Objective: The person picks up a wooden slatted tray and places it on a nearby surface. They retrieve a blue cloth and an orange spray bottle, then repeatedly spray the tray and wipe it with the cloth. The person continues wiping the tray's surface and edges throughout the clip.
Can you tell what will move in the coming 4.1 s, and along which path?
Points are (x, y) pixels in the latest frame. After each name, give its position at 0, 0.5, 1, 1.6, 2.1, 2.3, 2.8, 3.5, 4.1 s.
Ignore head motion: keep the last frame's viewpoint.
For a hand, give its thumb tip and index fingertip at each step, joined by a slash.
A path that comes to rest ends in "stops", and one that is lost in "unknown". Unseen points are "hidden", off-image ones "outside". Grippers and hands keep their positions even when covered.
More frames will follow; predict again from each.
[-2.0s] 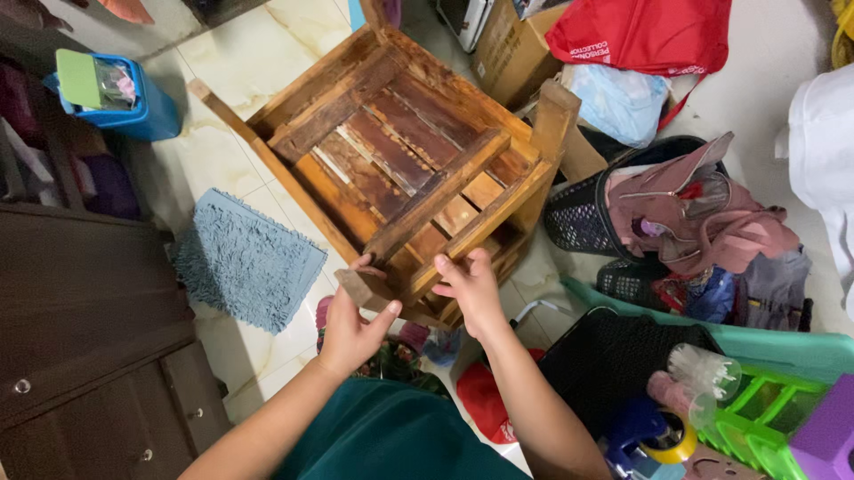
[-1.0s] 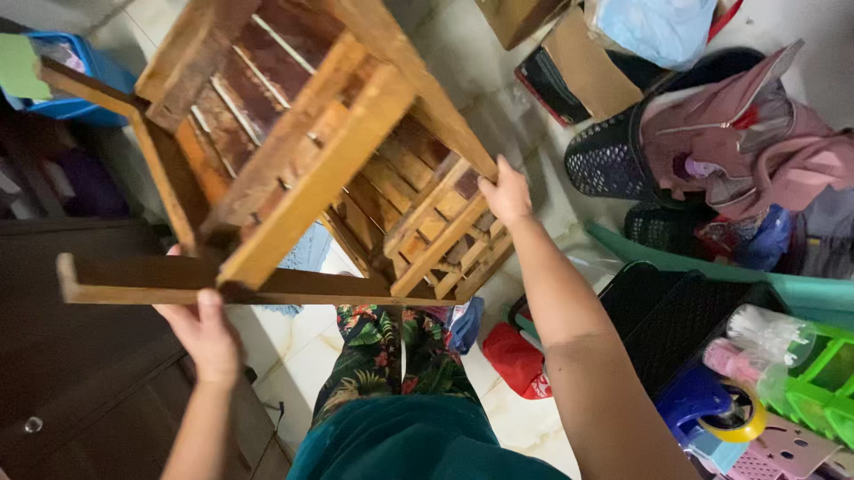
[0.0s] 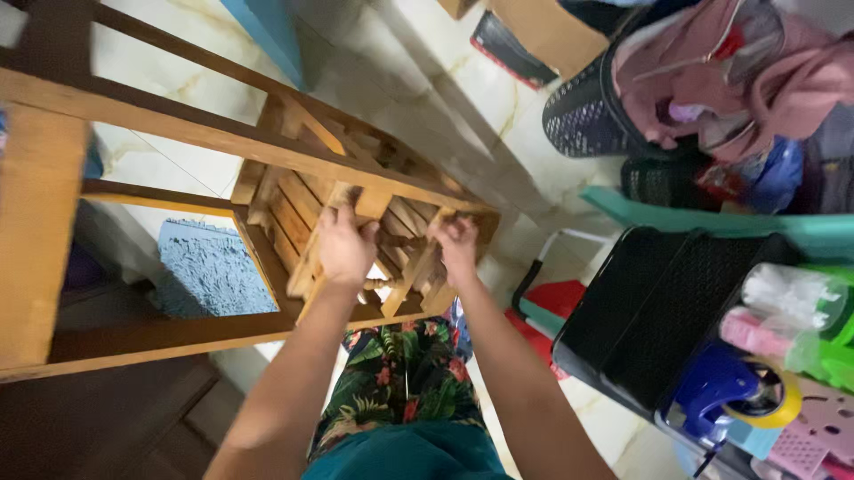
wooden slatted rack with tray top: (267, 213) (281, 216) (430, 253) (475, 259) (455, 247) (450, 229) (418, 335) (360, 278) (293, 248)
left hand: (376, 222)/(347, 199) (351, 219)/(331, 207) (339, 209)/(333, 202) (415, 198)/(443, 193) (399, 180)/(399, 189) (386, 182)/(390, 193) (376, 326)/(336, 268) (91, 366)/(134, 290) (21, 374)/(107, 298)
right hand: (437, 216)/(459, 210) (439, 230)/(447, 223) (445, 208)/(462, 197) (439, 213)/(460, 189) (397, 279)/(424, 224) (522, 376)/(565, 347) (452, 392)/(491, 325) (524, 257)/(605, 216) (506, 160)/(532, 124)

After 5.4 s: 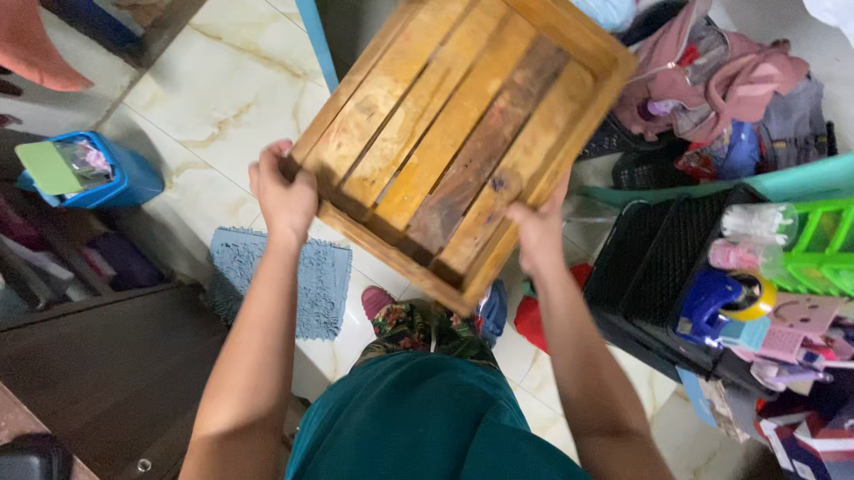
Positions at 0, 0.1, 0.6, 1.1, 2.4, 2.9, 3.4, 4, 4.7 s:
wooden slatted rack with tray top: (454, 133) (455, 134) (438, 152) (440, 156) (424, 109) (406, 108) (417, 129) (414, 190) (414, 190)
left hand: (301, 176)/(291, 151) (314, 208)/(304, 185) (408, 332)/(399, 299) (408, 63)/outside (329, 156)/(295, 123) (454, 173)/(427, 127) (482, 204)/(457, 160) (480, 337)/(481, 310) (471, 325)/(472, 303)
right hand: (509, 214)/(559, 162) (522, 204)/(560, 143) (548, 157)/(569, 101) (482, 277)/(543, 266) (583, 92)/(616, 41) (520, 157)/(551, 125) (515, 303)/(520, 279) (499, 358)/(510, 351) (473, 334)/(481, 337)

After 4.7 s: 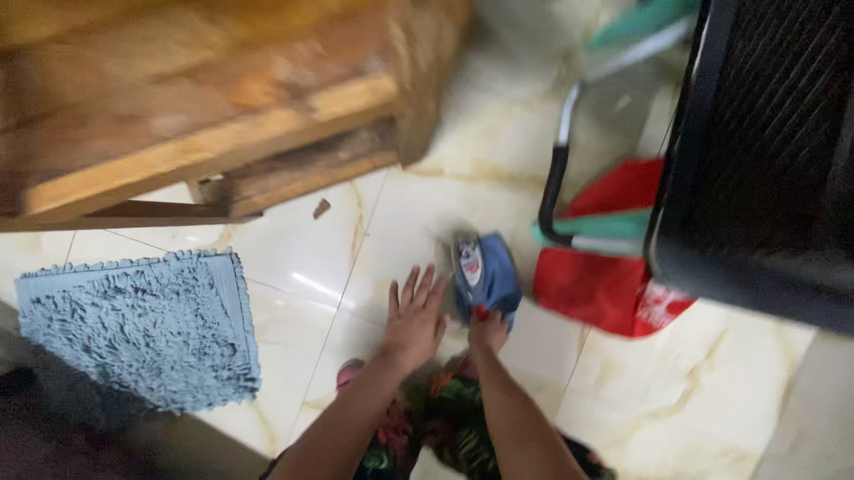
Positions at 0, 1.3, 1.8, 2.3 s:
blue cloth: (491, 277) outside outside outside
trigger sprayer with white head and red nozzle: (468, 263) outside outside outside
left hand: (445, 319)/(439, 277) outside outside outside
right hand: (474, 311)/(488, 312) outside outside outside

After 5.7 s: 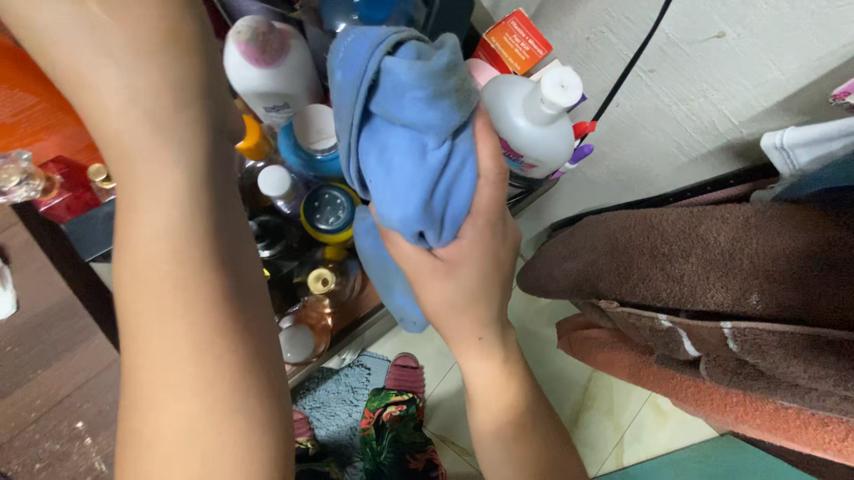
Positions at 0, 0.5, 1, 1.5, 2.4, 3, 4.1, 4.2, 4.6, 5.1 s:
blue cloth: (407, 147) (456, 119) (548, 186) (705, 315) hidden hidden hidden hidden hidden hidden
orange spray bottle: hidden (238, 14) (353, 125) (531, 169) hidden hidden hidden hidden hidden hidden
left hand: outside (122, 57)/(160, 44) (149, 189)/(190, 161) (325, 152)/(333, 155) unknown
right hand: (380, 210)/(490, 119) (423, 165)/(526, 94) (480, 217)/(601, 166) (623, 323)/(808, 285) unknown

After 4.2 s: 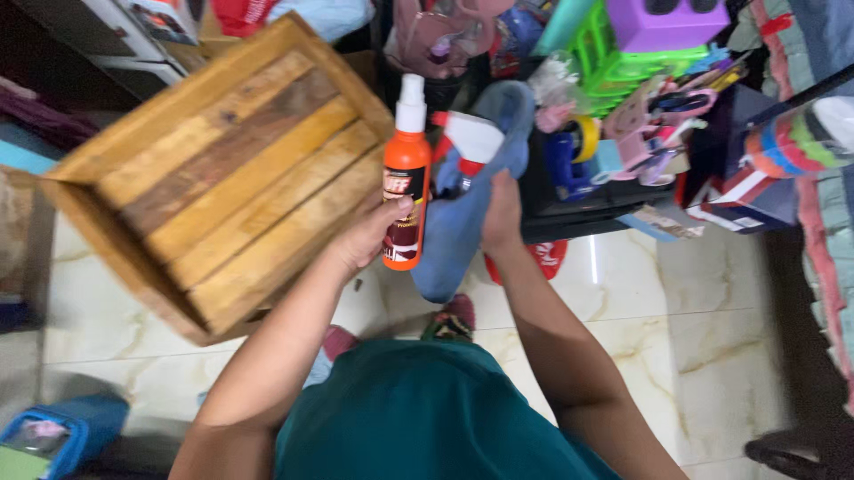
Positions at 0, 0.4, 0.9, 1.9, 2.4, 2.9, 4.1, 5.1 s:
blue cloth: (474, 193) (520, 144) (522, 212) (392, 251) (398, 249) (395, 245) (327, 165) (327, 165)
orange spray bottle: (404, 187) (473, 169) (433, 193) (337, 302) (342, 281) (336, 262) (307, 213) (212, 200)
trigger sprayer with white head and red nozzle: (468, 140) (503, 140) (468, 170) (403, 220) (394, 210) hidden hidden hidden
left hand: (410, 198)/(422, 191) (482, 180)/(490, 166) (438, 210)/(448, 187) (356, 308)/(351, 286) (361, 287)/(357, 270) (333, 263)/(345, 250) (203, 278)/(172, 258) (191, 283)/(145, 268)
right hand: (495, 173)/(482, 168) (530, 142)/(547, 103) (525, 196)/(530, 155) (395, 225)/(402, 207) (394, 228)/(406, 201) (384, 203)/(381, 185) (276, 141)/(240, 143) (158, 181)/(122, 144)

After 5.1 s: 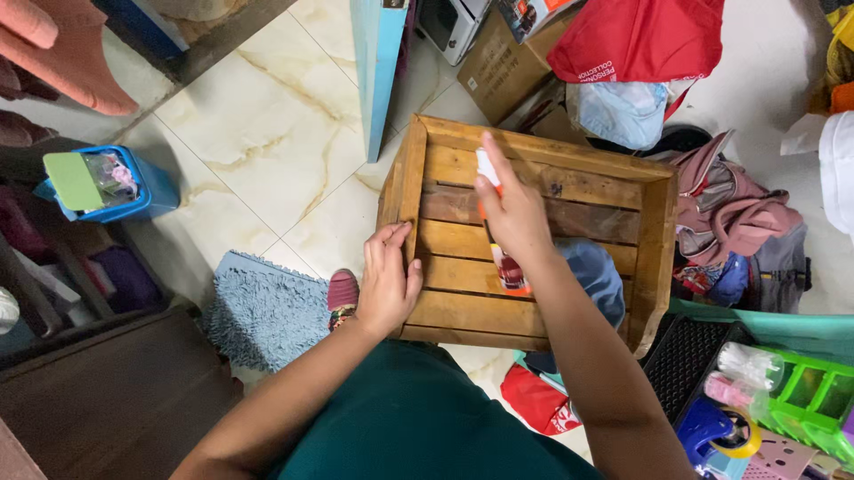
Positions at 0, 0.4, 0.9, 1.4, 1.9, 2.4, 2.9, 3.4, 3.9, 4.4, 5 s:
wooden slatted rack with tray top: (527, 233) (545, 238) stops
blue cloth: (590, 280) (590, 280) (590, 280) (590, 280) (590, 280) (590, 280) (590, 280) (590, 280) (590, 280) (590, 280) (602, 308)
orange spray bottle: (500, 233) (529, 251) (598, 267) (657, 280) (668, 284) (536, 242) (496, 258) (483, 272) (563, 313) (602, 278) (545, 267)
left hand: (415, 262)/(405, 225) (456, 272)/(468, 237) (492, 284)/(507, 252) (533, 296)/(553, 266) (553, 299)/(574, 270) (476, 272)/(488, 236) (423, 255)/(423, 219) (387, 232)/(381, 198) (444, 266)/(447, 236) (572, 313)/(560, 251) (543, 292)/(539, 255)
right hand: (481, 183)/(491, 138) (518, 190)/(529, 160) (611, 205)/(635, 175) (683, 224)/(715, 198) (704, 228)/(738, 204) (522, 174)/(539, 133) (473, 203)/(480, 165) (468, 265)/(468, 229) (555, 260)/(568, 233) (648, 241)/(665, 210) (590, 277)/(601, 265)

